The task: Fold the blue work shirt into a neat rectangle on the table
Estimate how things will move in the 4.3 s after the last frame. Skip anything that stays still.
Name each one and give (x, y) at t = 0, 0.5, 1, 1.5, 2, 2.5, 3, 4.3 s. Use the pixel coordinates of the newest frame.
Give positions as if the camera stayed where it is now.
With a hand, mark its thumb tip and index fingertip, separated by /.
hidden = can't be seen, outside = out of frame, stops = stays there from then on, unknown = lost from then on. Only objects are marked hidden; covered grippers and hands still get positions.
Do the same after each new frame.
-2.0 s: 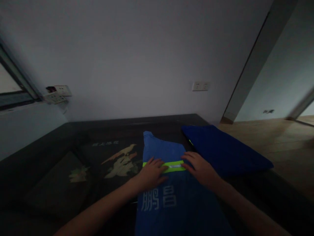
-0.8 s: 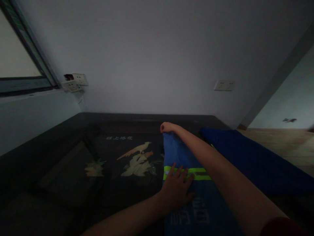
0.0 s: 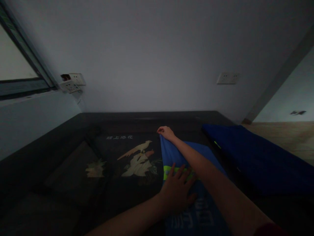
blue work shirt with reflective stripe: (196, 193) (198, 197) (197, 199) (195, 197) (198, 205) (199, 207) (196, 206) (196, 210)
left hand: (199, 197)/(199, 175) (199, 197)/(198, 176) (180, 170)/(180, 157) (179, 171)/(178, 158) (180, 171)/(180, 159) (180, 169)/(180, 158) (177, 144)/(175, 135) unknown
right hand: (159, 133)/(158, 132) (157, 133)/(155, 131) (171, 130)/(167, 128) (164, 143)/(161, 138) (180, 139)/(177, 133) (192, 154)/(191, 145) (203, 154)/(201, 146) (206, 146)/(205, 145)

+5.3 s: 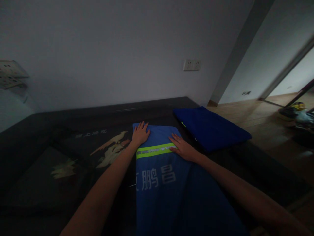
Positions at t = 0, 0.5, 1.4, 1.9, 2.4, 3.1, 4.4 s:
blue work shirt with reflective stripe: (169, 178) (168, 175) (172, 183) (173, 186) (172, 184) (172, 184) (176, 196)
left hand: (150, 130)/(147, 123) (150, 130)/(148, 123) (140, 137)/(145, 135) (144, 171)/(145, 156) (143, 173)/(145, 158) (142, 173)/(144, 156) outside
right hand: (170, 148)/(169, 138) (169, 148)/(169, 137) (166, 140)/(167, 131) (172, 164)/(170, 148) (175, 164)/(172, 151) (175, 164)/(172, 150) outside

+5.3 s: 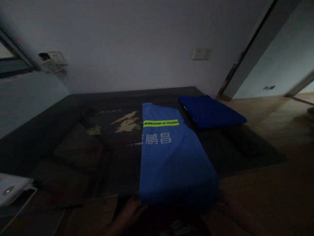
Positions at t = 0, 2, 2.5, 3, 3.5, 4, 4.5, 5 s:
blue work shirt with reflective stripe: (172, 157) hidden hidden (179, 141) (176, 148) stops

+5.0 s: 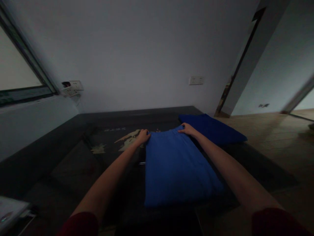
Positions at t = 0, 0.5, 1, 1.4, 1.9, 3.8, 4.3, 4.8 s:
blue work shirt with reflective stripe: (178, 167) (175, 168) (174, 169) (174, 169) (175, 169) (175, 168) (170, 161) (163, 150)
left hand: (150, 134)/(149, 134) (149, 136)/(150, 136) (151, 136)/(150, 136) (149, 135)/(150, 134) (149, 132)/(150, 132) (151, 140)/(147, 143) (148, 136)/(145, 133) (142, 130)/(139, 127)
right hand: (178, 132)/(180, 128) (177, 135)/(179, 134) (178, 134)/(179, 131) (178, 134)/(180, 129) (181, 130)/(183, 128) (197, 149)/(198, 148) (200, 165)/(202, 168) (193, 150)/(194, 152)

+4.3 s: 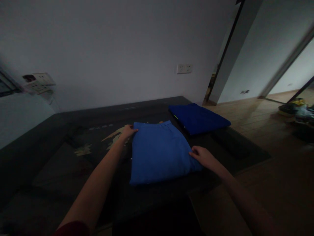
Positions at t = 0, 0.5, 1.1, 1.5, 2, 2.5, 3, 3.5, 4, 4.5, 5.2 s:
blue work shirt with reflective stripe: (161, 152) (154, 142) (153, 142) (153, 142) (153, 139) (153, 139) (153, 140) (153, 142) stops
left hand: (138, 130)/(134, 127) (131, 125)/(126, 122) (126, 172)/(129, 165) (132, 172)/(133, 165) (134, 160)/(133, 162) (135, 157)/(136, 154) (135, 164)/(136, 161) (134, 165)/(136, 164) (134, 167)/(136, 165) (127, 161)/(127, 159) (149, 160)/(153, 149)
right hand: (189, 152)/(192, 155) (183, 138)/(184, 141) (188, 155)/(188, 155) (185, 155)/(187, 153) (186, 151)/(190, 153) (184, 155)/(190, 154) (188, 148)/(189, 149) (188, 152)/(188, 151) (188, 151)/(190, 152) (195, 143)/(192, 142) (165, 144)/(162, 136)

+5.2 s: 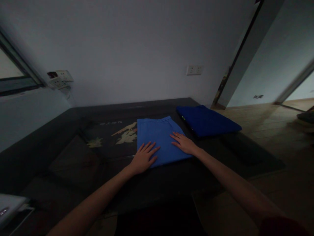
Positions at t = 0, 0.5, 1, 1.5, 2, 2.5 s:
left hand: (156, 157)/(160, 147) (156, 156)/(160, 146) (158, 152)/(160, 144) (157, 148)/(157, 139) (153, 144)/(154, 138) (157, 150)/(158, 140)

